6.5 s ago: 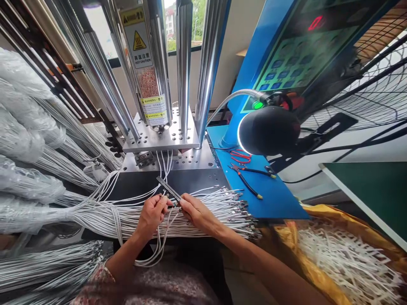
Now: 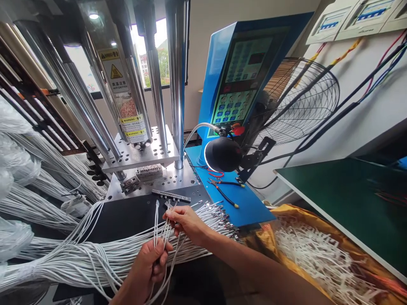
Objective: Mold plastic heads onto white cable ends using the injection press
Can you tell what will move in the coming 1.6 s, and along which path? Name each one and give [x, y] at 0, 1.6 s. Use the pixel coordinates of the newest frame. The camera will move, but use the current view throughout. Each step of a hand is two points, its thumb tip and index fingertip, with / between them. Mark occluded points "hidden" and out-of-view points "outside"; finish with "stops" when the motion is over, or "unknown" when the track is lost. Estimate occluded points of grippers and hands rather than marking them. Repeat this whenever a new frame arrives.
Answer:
small bunch of white cables: [162, 239] [103, 204]
small bunch of white cables: [177, 252] [171, 246]
left hand: [165, 239]/[170, 249] [121, 189]/[120, 186]
right hand: [166, 213]/[165, 221] [193, 234]/[187, 225]

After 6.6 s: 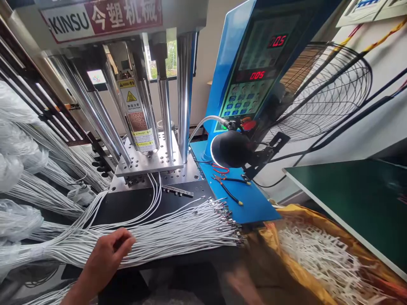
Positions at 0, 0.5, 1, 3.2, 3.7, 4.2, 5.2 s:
metal cable fixture bar: [177, 191] [177, 191] [177, 191] [162, 208] [162, 205] [163, 207] [160, 211]
small bunch of white cables: hidden [164, 208] [167, 211] [149, 238] [159, 236] [161, 234] [160, 246]
left hand: [136, 239]/[133, 248] [161, 212]/[156, 218] [166, 213]/[162, 219] [158, 222]/[162, 229] [169, 224]/[169, 235] [172, 221]/[170, 233] [165, 223]/[165, 234]

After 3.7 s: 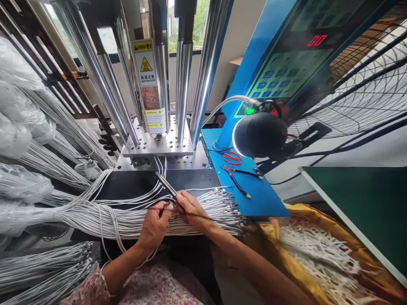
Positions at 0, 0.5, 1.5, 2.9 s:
small bunch of white cables: [162, 215] [162, 214] [161, 224] [160, 224]
left hand: [172, 205]/[171, 216] [176, 203]/[173, 214] [169, 204]/[168, 214] [153, 190]/[154, 196]

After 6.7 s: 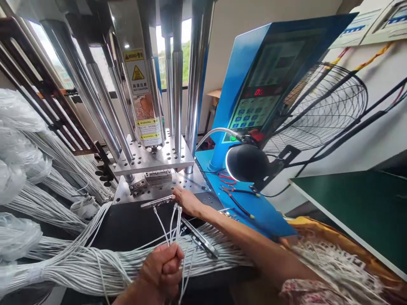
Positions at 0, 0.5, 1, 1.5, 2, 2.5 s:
metal cable fixture bar: [158, 202] [177, 200] [189, 207] stops
small bunch of white cables: [172, 239] [167, 257] [180, 258] [185, 263] [187, 261] [187, 258]
left hand: [180, 246]/[183, 258] [166, 264]/[171, 281] [175, 259]/[182, 275] [183, 265]/[186, 280] [185, 262]/[188, 276] [187, 259]/[189, 275]
right hand: [173, 196]/[174, 198] [192, 203]/[193, 205] [179, 230]/[178, 238] [185, 233]/[186, 241] [187, 232]/[188, 241] [187, 230]/[186, 239]

